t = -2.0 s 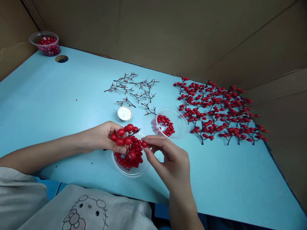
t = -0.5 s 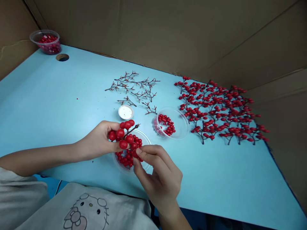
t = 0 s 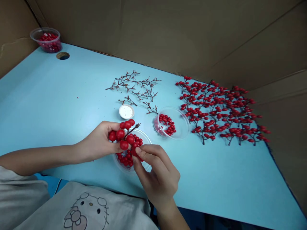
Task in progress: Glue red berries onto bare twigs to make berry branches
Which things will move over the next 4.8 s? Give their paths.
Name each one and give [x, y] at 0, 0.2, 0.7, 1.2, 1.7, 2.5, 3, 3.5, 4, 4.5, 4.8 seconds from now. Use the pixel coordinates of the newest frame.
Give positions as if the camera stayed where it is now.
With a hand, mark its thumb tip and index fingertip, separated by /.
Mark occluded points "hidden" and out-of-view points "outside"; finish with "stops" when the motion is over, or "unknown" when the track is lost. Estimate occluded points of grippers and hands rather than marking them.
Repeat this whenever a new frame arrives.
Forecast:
twig with red berries: [126, 137] [126, 137] [126, 137] [125, 134] [124, 131] [126, 137] [128, 141] [129, 141] [128, 146] [129, 149] [129, 151]
red berry: hidden hidden hidden hidden hidden [142, 151] [139, 145] [140, 148] [140, 153] [140, 155] [139, 158]
left hand: [130, 150]/[123, 144] [130, 150]/[122, 144] [131, 147]/[122, 144] [131, 145]/[121, 138] [130, 141]/[119, 136] [131, 151]/[126, 144] [133, 153]/[134, 141] [134, 154]/[135, 140] [135, 157]/[132, 146] [135, 163]/[132, 150] [136, 169]/[135, 151]
right hand: [136, 153]/[135, 154] [135, 153]/[134, 154] [135, 153]/[133, 153] [147, 153]/[145, 148] [139, 153]/[137, 162] [144, 152]/[138, 151] [140, 147]/[137, 143] [142, 151]/[139, 146] [140, 158]/[138, 148] [132, 161]/[138, 150] [130, 163]/[136, 152]

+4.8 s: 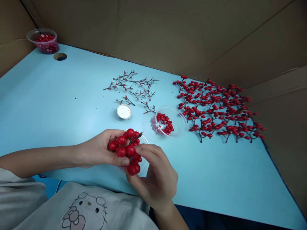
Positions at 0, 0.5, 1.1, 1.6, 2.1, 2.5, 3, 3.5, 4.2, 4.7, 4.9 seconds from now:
twig with red berries: [126, 149] [126, 152] [126, 156] [126, 159] [126, 160] [129, 155] [185, 147] [255, 165] [276, 156] [277, 155] [265, 151]
red berry: [136, 156] [135, 161] [134, 165] [132, 170] [132, 171] hidden hidden hidden hidden hidden hidden
left hand: [133, 167]/[132, 149] [133, 168]/[132, 153] [132, 173]/[132, 156] [132, 177]/[131, 159] [131, 178]/[132, 160] [135, 169]/[133, 154] [207, 156]/[186, 154] [240, 178]/[222, 152] [247, 161]/[247, 159] [252, 168]/[262, 163] [252, 168]/[263, 164]
right hand: [128, 161]/[133, 150] [129, 164]/[132, 155] [128, 168]/[130, 162] [128, 174]/[128, 169] [127, 173]/[128, 167] [130, 173]/[153, 156] [172, 176]/[167, 168] [256, 181]/[231, 176] [275, 165]/[267, 165] [281, 166]/[266, 160] [270, 163]/[260, 158]

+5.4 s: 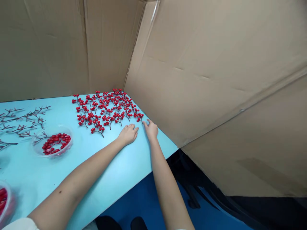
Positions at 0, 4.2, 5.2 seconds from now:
right hand: [144, 122]/[147, 120] outside outside/[3, 194]

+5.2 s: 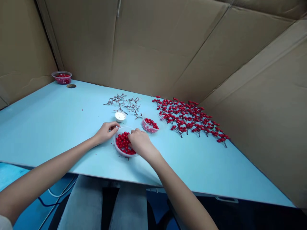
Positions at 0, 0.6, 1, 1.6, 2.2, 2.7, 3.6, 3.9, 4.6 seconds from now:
bare brown twig: [120, 111] [120, 111] [116, 109] [111, 105] [125, 106] [123, 107] [121, 109] [122, 107] [123, 108]
left hand: [118, 126]/[120, 129] [116, 112]/[118, 109] [115, 112]/[117, 111] [111, 107]/[113, 106] [116, 108]/[117, 109] [116, 112]/[118, 113] [113, 112]/[116, 115] [114, 110]/[116, 112] [115, 111]/[118, 113]
right hand: [132, 142]/[131, 141] [135, 141]/[132, 143] [136, 130]/[132, 132] [146, 120]/[141, 119] [133, 112]/[131, 109] [131, 110]/[127, 111] [125, 110]/[121, 113] [129, 107]/[125, 110] [131, 108]/[128, 110]

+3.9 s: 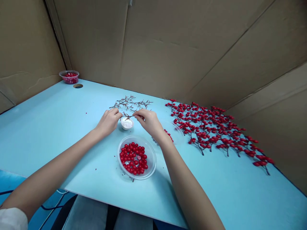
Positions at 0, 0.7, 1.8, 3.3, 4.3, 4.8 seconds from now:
left hand: [119, 116]/[122, 118] [120, 117]/[123, 119] [119, 119]/[123, 121] [122, 120]/[124, 120] stops

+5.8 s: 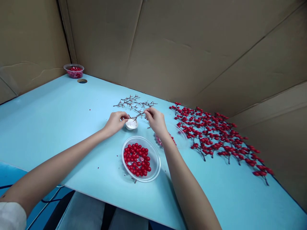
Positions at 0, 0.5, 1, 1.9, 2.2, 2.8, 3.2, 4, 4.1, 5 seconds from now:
bare brown twig: [136, 117] [135, 119] [134, 118] [130, 120] [130, 120] [131, 120] [129, 122] [130, 119] [130, 119] [133, 114]
left hand: [127, 119]/[130, 119] [126, 119]/[129, 121] [126, 117]/[128, 119] [123, 113]/[126, 116] [123, 113]/[125, 115] [123, 116]/[125, 118] [122, 119]/[123, 122] [122, 117]/[122, 120] [122, 116]/[122, 119] [124, 115]/[125, 116]
right hand: [146, 111]/[143, 115] [143, 115]/[142, 119] [143, 114]/[141, 118] [138, 122]/[138, 125] [138, 121]/[138, 125] [141, 120]/[140, 123] [141, 122]/[139, 125] [139, 118]/[140, 123] [139, 116]/[140, 122] [143, 112]/[142, 118]

